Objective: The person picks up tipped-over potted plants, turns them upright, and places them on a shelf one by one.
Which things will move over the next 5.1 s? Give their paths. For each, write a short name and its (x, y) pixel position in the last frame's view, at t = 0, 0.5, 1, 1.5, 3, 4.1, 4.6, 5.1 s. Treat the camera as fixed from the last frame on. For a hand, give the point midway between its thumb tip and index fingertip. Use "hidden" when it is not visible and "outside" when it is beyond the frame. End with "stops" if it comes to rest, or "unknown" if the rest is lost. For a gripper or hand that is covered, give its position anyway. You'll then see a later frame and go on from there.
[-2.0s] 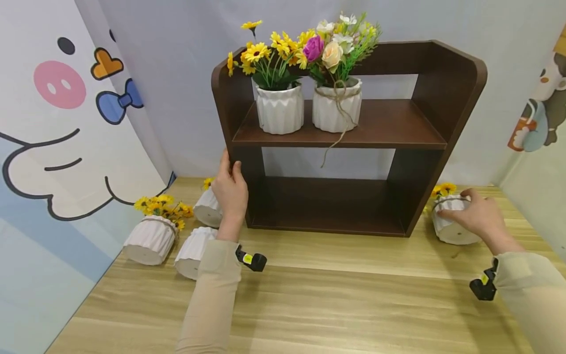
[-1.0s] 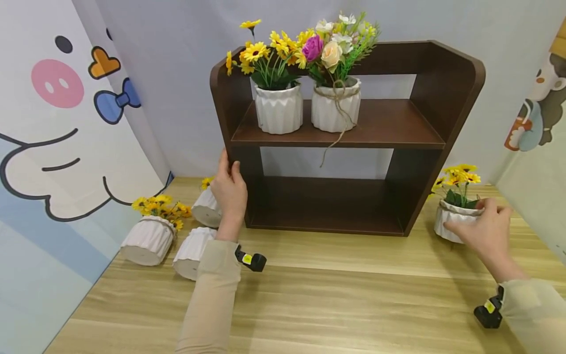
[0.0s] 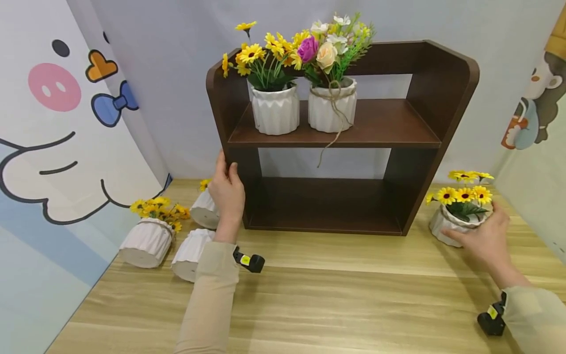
white pot of yellow sunflowers with twine: (457, 213) (456, 213) (456, 215) (471, 209) (463, 186) (420, 131) (412, 110) (399, 99)
right hand: (453, 211) (444, 211) (445, 212) (458, 205) (450, 189) (411, 131) (403, 111) (391, 101)

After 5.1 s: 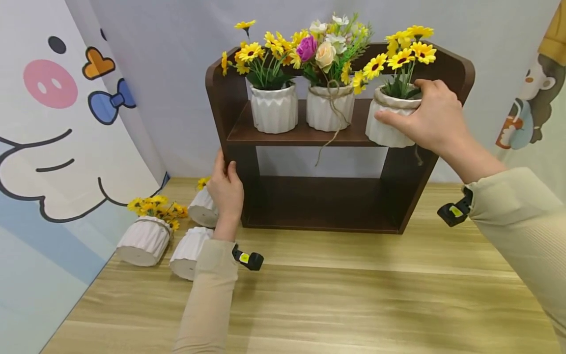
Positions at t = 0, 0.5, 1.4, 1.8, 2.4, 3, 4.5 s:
white pot of yellow sunflowers with twine: (396, 99) (390, 92) stops
white pot with dark red succulent: (190, 253) (190, 253) (190, 253) (190, 253) (190, 253) (190, 253) (201, 254)
left hand: (228, 155) (227, 155) (228, 155) (228, 155) (228, 155) (221, 170) (204, 226)
right hand: (388, 101) (384, 92) (385, 99) (397, 121) (427, 144) (418, 154) (421, 155)

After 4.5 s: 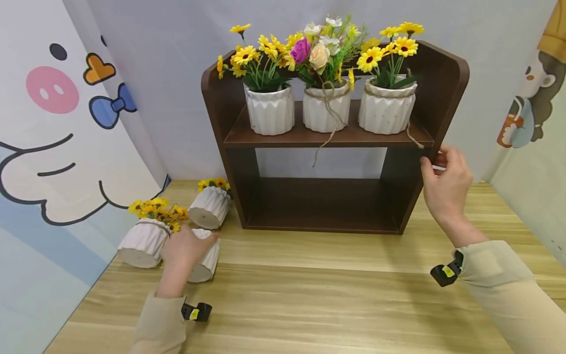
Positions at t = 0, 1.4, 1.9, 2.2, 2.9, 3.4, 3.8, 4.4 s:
white pot with dark red succulent: (200, 256) (209, 244) (210, 247) (212, 249) (217, 248) (249, 241) (279, 227) (296, 218)
left hand: (203, 228) (207, 226) (207, 230) (208, 232) (219, 235) (248, 229) (275, 213) (293, 205)

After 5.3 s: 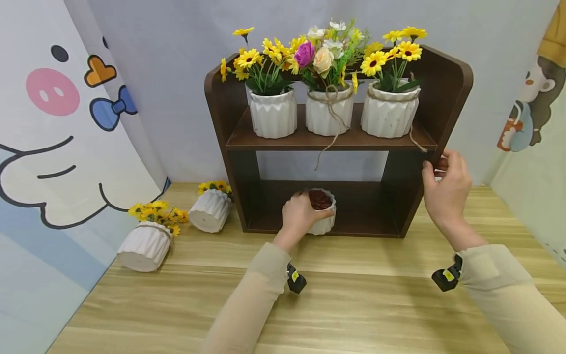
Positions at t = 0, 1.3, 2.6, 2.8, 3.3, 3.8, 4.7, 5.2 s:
white pot with dark red succulent: (319, 210) (347, 201) (361, 199) stops
left hand: (316, 203) (342, 193) (353, 189) (352, 191) (353, 190) (340, 197) (300, 212) (267, 217)

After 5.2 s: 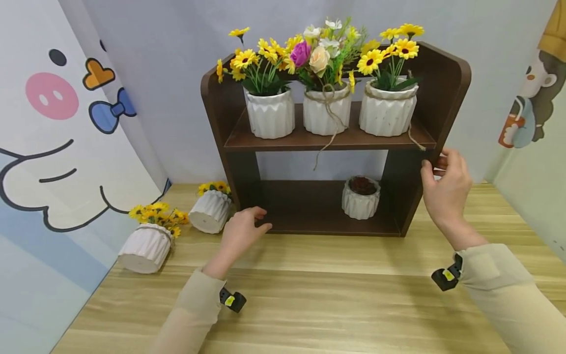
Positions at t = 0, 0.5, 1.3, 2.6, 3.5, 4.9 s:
white pot with yellow flowers and a red rose: (211, 207) (211, 207) (214, 206) (208, 207) (207, 213) (231, 235)
left hand: (267, 217) (231, 211) (223, 195) (211, 207) (205, 210) (232, 223)

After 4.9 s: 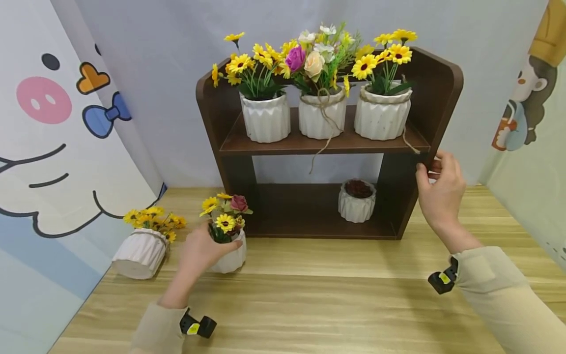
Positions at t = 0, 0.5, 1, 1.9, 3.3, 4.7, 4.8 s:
white pot with yellow flowers and a red rose: (227, 239) (259, 240) (290, 226) (311, 211) (319, 198) stops
left hand: (228, 227) (257, 230) (288, 218) (304, 200) (310, 191) (254, 221) (243, 222)

